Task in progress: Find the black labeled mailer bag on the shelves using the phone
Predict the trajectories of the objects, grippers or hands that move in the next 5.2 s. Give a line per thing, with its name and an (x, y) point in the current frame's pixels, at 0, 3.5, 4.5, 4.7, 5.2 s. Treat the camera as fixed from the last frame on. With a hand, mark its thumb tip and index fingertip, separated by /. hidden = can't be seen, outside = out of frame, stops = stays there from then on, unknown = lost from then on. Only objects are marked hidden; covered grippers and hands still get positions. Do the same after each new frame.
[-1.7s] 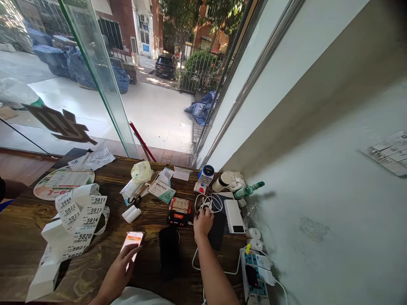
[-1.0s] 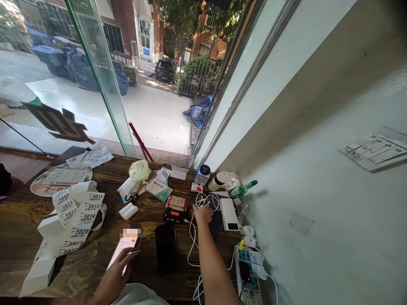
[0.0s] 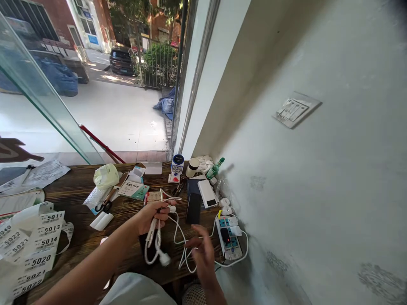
black smartphone with strap: (150, 243) (150, 243) (153, 239) (153, 238) (141, 247)
white charging cable: (159, 237) (184, 245) (175, 249) (175, 248) (178, 241)
left hand: (170, 204)/(173, 203) outside (153, 248)/(161, 224) (153, 247)/(161, 223) (147, 258)/(161, 232)
right hand: (194, 245)/(194, 225) (179, 210)/(168, 221) (170, 241)/(168, 246) (169, 242)/(166, 247) (163, 249)/(165, 257)

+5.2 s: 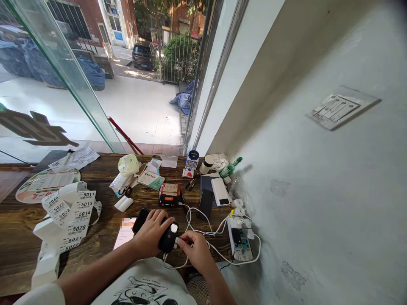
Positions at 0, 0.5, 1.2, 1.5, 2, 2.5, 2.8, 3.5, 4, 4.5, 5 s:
smartphone with pink and orange screen: (125, 233) (125, 233) (125, 233) (125, 233) (125, 233) (126, 237) (117, 239) hidden hidden hidden hidden
black smartphone with strap: (156, 231) (203, 226) outside outside (224, 184) (203, 192) (201, 194) (201, 194) hidden hidden hidden
white charging cable: (190, 232) (196, 234) (213, 238) (214, 234) (203, 235) (200, 235) (203, 222) (203, 222) hidden hidden hidden
left hand: (161, 242)/(175, 222) (188, 234)/(204, 218) (245, 218)/(255, 202) (263, 172)/(268, 178) (167, 197)/(170, 191) (128, 254)/(113, 245) (129, 253)/(117, 238) outside unknown

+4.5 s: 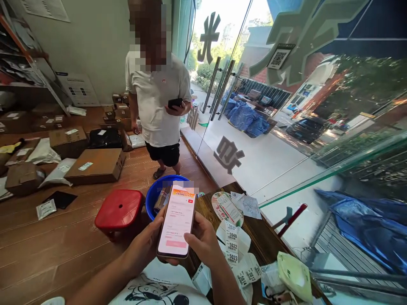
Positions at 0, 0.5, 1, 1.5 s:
smartphone with pink and orange screen: (177, 221) (90, 171) (29, 155) outside
left hand: (163, 214)/(174, 201) (115, 183)/(131, 179) (58, 173)/(86, 166) outside/(19, 182)
right hand: (182, 232)/(179, 215) (144, 183)/(137, 192) (96, 166)/(95, 180) (28, 168)/(38, 181)

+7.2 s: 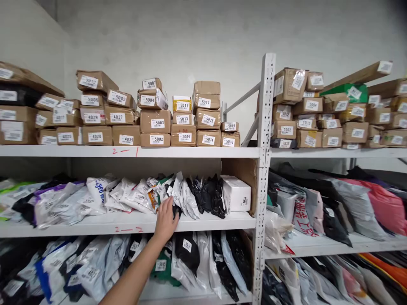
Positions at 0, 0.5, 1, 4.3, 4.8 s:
black mailer bag labeled 5016: (175, 209) (176, 205) (177, 202) (196, 297) outside
left hand: (174, 214)/(174, 200) (178, 206)/(177, 202) (176, 196)/(176, 190) (178, 264)/(188, 254) (205, 302)/(217, 293)

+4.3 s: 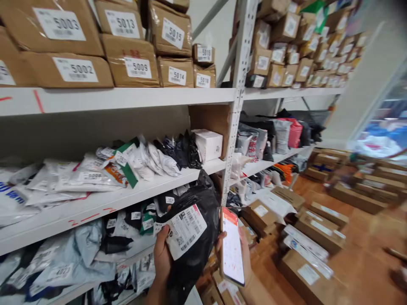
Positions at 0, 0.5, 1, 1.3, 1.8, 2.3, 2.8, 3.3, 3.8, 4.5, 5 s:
smartphone with pink and orange screen: (232, 247) (287, 270) outside outside hidden hidden hidden hidden hidden hidden hidden
black mailer bag labeled 5016: (191, 235) (228, 243) (272, 287) outside hidden hidden hidden hidden hidden hidden hidden
left hand: (169, 222)/(175, 209) (198, 233)/(206, 223) (228, 251)/(248, 254) (262, 275)/(283, 279) outside unknown
right hand: (236, 228)/(226, 225) (297, 254)/(273, 229) outside outside unknown

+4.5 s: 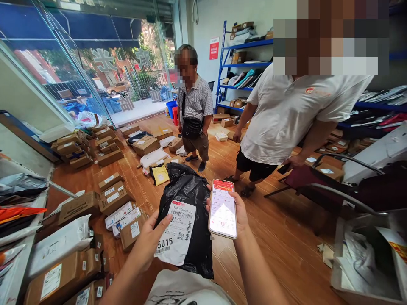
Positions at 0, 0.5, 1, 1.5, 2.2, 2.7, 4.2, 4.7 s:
smartphone with pink and orange screen: (223, 209) (219, 211) (211, 222) (222, 228) (215, 238) (221, 230) (178, 237) (177, 236)
black mailer bag labeled 5016: (184, 219) (173, 211) (166, 206) (169, 207) (166, 192) (171, 216) (167, 184) hidden
left hand: (174, 213)/(175, 209) (171, 211)/(167, 209) (151, 200)/(159, 201) (154, 197)/(164, 201) (167, 199)/(166, 205) (162, 212)/(169, 214) (164, 190)/(170, 186) unknown
right hand: (226, 192)/(210, 187) (228, 188)/(209, 192) (213, 216)/(211, 207) (227, 211)/(213, 215) (220, 216)/(206, 221) (222, 213)/(215, 216) (188, 207)/(175, 210) (181, 208)/(173, 210)

